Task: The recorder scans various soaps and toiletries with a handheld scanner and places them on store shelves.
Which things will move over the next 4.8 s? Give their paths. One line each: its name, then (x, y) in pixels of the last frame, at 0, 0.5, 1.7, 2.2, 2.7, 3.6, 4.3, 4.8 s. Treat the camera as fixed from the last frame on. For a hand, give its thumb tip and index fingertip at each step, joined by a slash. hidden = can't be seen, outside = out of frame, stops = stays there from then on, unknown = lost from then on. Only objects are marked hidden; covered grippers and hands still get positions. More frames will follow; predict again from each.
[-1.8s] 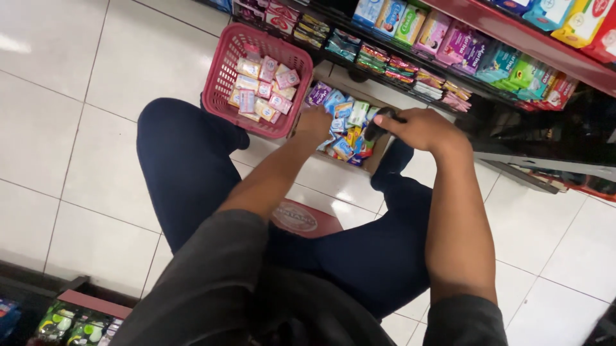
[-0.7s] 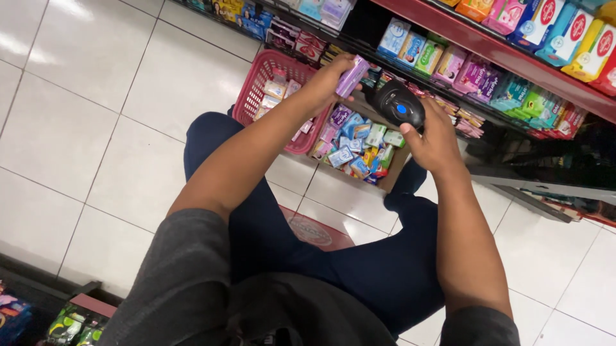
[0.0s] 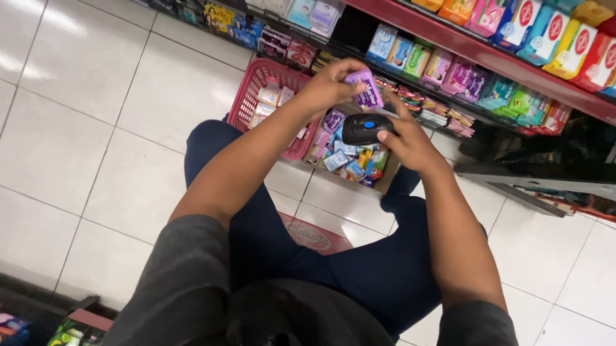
black handheld barcode scanner: (367, 128) (377, 115) (369, 119) (369, 120) (370, 121) (368, 121) (370, 117) (385, 139)
purple soap bar: (365, 89) (388, 85) (485, 95) (480, 94) (477, 94) (486, 90) (480, 89) (475, 88)
left hand: (363, 87)/(366, 73) (376, 141)/(385, 90) (365, 140)/(371, 104) (365, 141)/(370, 106) (364, 141)/(369, 107) (363, 143)/(369, 108) (364, 139)/(372, 102) (349, 161)/(348, 135)
right hand: (376, 135)/(369, 118) (391, 117)/(385, 96) (467, 103)/(466, 102) (468, 110)/(470, 105) (445, 117)/(443, 110) (453, 108)/(460, 95) (440, 110)/(458, 82) (379, 151)/(396, 151)

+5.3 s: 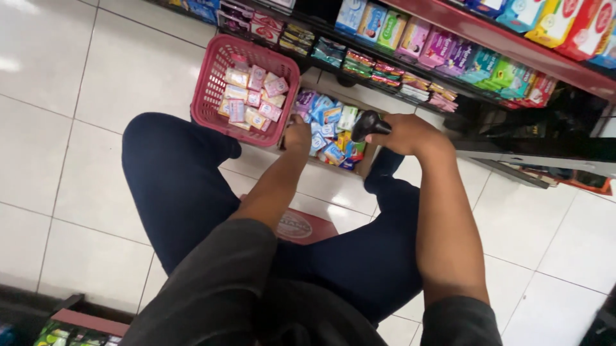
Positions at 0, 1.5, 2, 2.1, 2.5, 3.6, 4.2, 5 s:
black handheld barcode scanner: (370, 126) (367, 102) (345, 129) (346, 124) (359, 111) (347, 113) stops
bright pink Marina soap bar: hidden (316, 78) (338, 89) (340, 90) (356, 80) (443, 57) (454, 59) (458, 59)
left hand: (301, 132)/(299, 125) (307, 63)/(319, 68) (338, 82)/(336, 67) (343, 85)/(342, 72) (350, 87)/(340, 52) (336, 131)/(351, 93) stops
right hand: (368, 141)/(380, 131) (369, 123)/(374, 101) (355, 150)/(341, 119) (356, 148)/(342, 117) (362, 134)/(358, 106) (426, 64)/(425, 57) (436, 69)/(462, 65) (447, 69)/(467, 53)

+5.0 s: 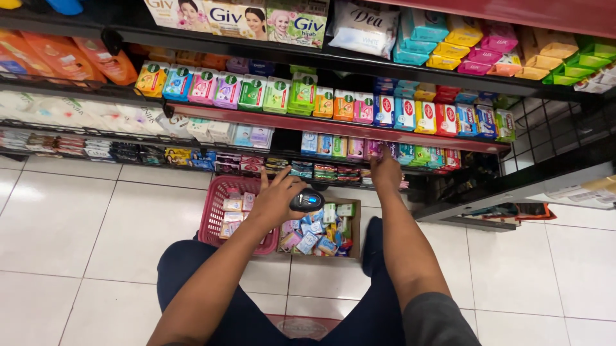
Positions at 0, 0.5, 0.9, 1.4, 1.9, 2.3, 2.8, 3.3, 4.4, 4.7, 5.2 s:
black handheld barcode scanner: (307, 201) (307, 201) (308, 200) (319, 199) (337, 215) (335, 218) (335, 219) (334, 216) (320, 191) (321, 189) (309, 222)
light blue soap bar: hidden hidden hidden hidden hidden hidden hidden (295, 213) (280, 189) (280, 188) (293, 186)
left hand: (303, 217)/(305, 186) (304, 218)/(306, 187) (303, 216)/(306, 187) (322, 218)/(316, 186) (317, 253)/(314, 244) (308, 252)/(305, 244) (308, 250)/(309, 246) (293, 221)/(297, 209) (273, 170)/(295, 165) (274, 171)/(291, 165) (292, 181)/(290, 172)
right hand: (371, 157)/(381, 145) (371, 157)/(381, 141) (372, 156)/(382, 137) (317, 199)/(321, 197) (333, 220)/(348, 217) (329, 222)/(348, 219) (330, 223)/(347, 220) (329, 219)/(346, 216) (321, 199)/(329, 177) (323, 197)/(328, 178) (308, 215)/(296, 200)

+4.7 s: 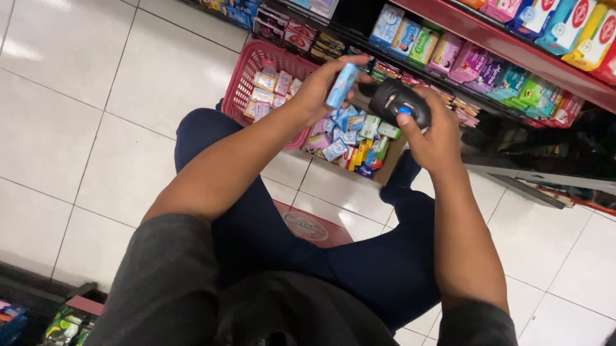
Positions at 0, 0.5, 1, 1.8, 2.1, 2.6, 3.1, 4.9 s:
black handheld barcode scanner: (399, 104) (369, 141) (383, 109) (372, 136) (375, 141) (376, 143) (375, 143) (405, 142)
light blue soap bar: (342, 86) (359, 87) (391, 69) (426, 58) (426, 57) (422, 57) (423, 54) (413, 35)
left hand: (344, 61)/(365, 59) (359, 81)/(359, 68) (382, 136)/(381, 94) (363, 158)/(366, 124) (365, 161)/(369, 128) (365, 162)/(369, 129) (365, 162)/(368, 129) outside
right hand: (400, 115)/(413, 92) (373, 132)/(362, 108) (395, 97)/(387, 85) (420, 63)/(433, 64) (417, 62)/(429, 61) (410, 62)/(428, 58) (411, 61)/(428, 58) (398, 148)/(408, 132)

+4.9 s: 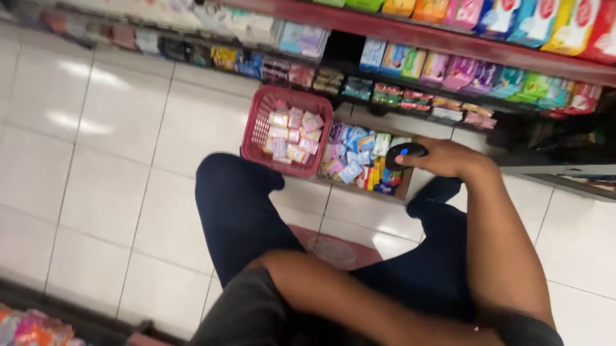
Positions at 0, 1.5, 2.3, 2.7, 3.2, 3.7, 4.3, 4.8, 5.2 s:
black handheld barcode scanner: (405, 155) (399, 129) (384, 137) (371, 158) (364, 152) (365, 133) (358, 134) (359, 137) (357, 139)
pale pink soap bar: hidden (327, 113) (332, 121) (333, 121) (340, 131) (387, 107) (435, 82) stops
left hand: outside (332, 100)/(342, 96) (339, 104)/(355, 102) (347, 111)/(345, 95) (357, 121)/(356, 115) (358, 160)/(359, 118) (359, 153)/(349, 114) (359, 158)/(350, 119) (358, 160)/(350, 120)
right hand: (397, 163)/(409, 144) (388, 147)/(398, 127) (374, 151)/(390, 142) (369, 168)/(375, 144) (362, 163)/(365, 137) (367, 139)/(369, 123) (438, 92)/(431, 86) (439, 96)/(435, 90) (435, 101)/(436, 97)

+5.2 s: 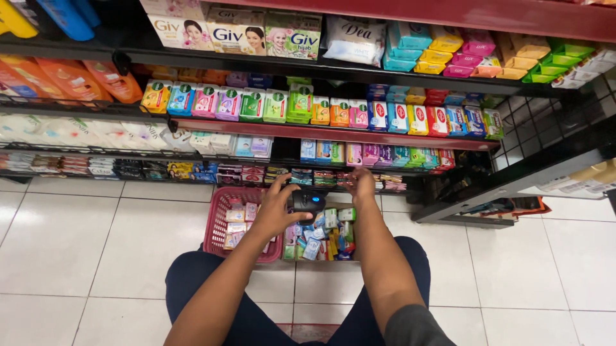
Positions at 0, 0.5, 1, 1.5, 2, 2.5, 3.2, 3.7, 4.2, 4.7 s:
black handheld barcode scanner: (307, 203) (307, 202) (307, 203) (306, 201) (326, 217) (357, 205) (339, 212) (335, 213) (341, 211) (332, 200)
pale pink soap bar: (353, 155) (354, 152) (355, 151) (329, 151) stops
left hand: (311, 219)/(298, 190) (309, 219)/(297, 190) (309, 219)/(297, 190) (308, 217)/(297, 188) (318, 236)/(312, 204) (311, 252)/(312, 237) (302, 230)/(302, 230) (313, 236)/(311, 233) (302, 225)/(293, 216) (274, 189)/(281, 187)
right hand: (357, 171)/(357, 168) (352, 169)/(351, 157) (353, 168)/(354, 156) (343, 170)/(341, 164) (323, 211)/(327, 214) (352, 204)/(367, 204) (336, 210)/(348, 214) (332, 212)/(346, 215) (337, 210)/(353, 214) (330, 211)/(337, 200)

